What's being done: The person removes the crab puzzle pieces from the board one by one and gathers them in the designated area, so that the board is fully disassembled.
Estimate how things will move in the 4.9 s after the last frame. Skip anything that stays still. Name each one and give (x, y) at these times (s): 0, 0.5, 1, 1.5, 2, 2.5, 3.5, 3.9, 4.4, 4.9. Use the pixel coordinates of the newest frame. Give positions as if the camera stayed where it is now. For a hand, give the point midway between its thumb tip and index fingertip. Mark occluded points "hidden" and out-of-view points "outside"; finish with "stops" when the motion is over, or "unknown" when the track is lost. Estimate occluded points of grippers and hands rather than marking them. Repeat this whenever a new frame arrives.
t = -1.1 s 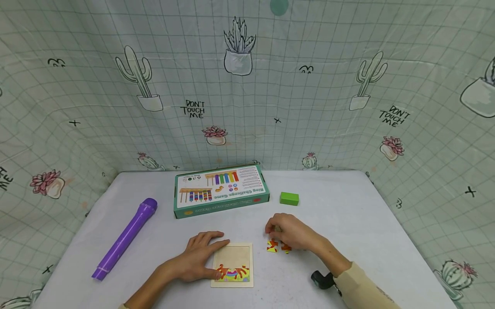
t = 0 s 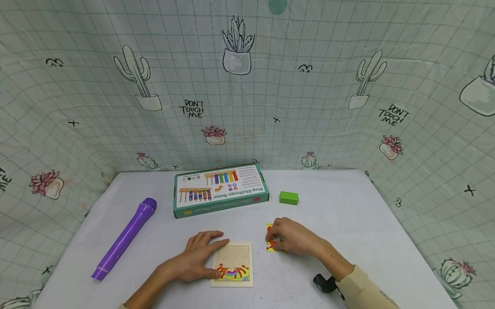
right hand: (272, 243) (272, 242) (273, 243) (272, 243) (273, 242) (269, 242) (247, 271) (247, 270) stops

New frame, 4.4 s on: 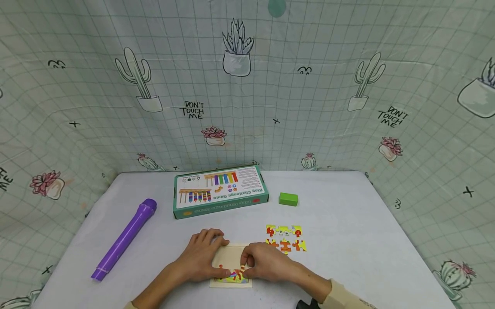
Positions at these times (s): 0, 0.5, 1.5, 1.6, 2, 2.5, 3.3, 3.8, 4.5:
corner puzzle piece with red crab legs: (242, 276) (241, 275) (301, 260) stops
right hand: (245, 269) (244, 268) (301, 252) (304, 252) (303, 253) (302, 254) (272, 250) (239, 267) (235, 274)

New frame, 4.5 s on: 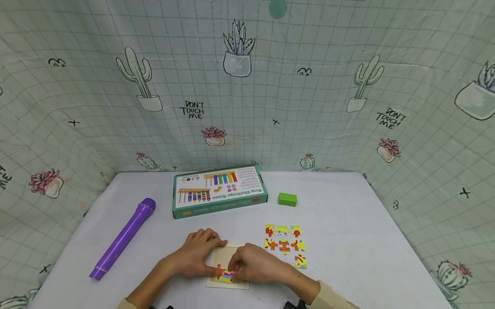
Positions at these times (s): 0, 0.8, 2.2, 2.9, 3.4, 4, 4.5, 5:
puzzle piece with rainbow crab belly: (227, 276) (239, 266) (283, 261) stops
corner puzzle piece with red crab legs: (217, 274) (217, 274) (217, 274) (216, 274) (216, 274) (214, 274) (247, 259) hidden
right hand: (234, 274) (243, 260) (279, 253) (225, 273) (222, 269) (219, 268) (250, 251) unknown

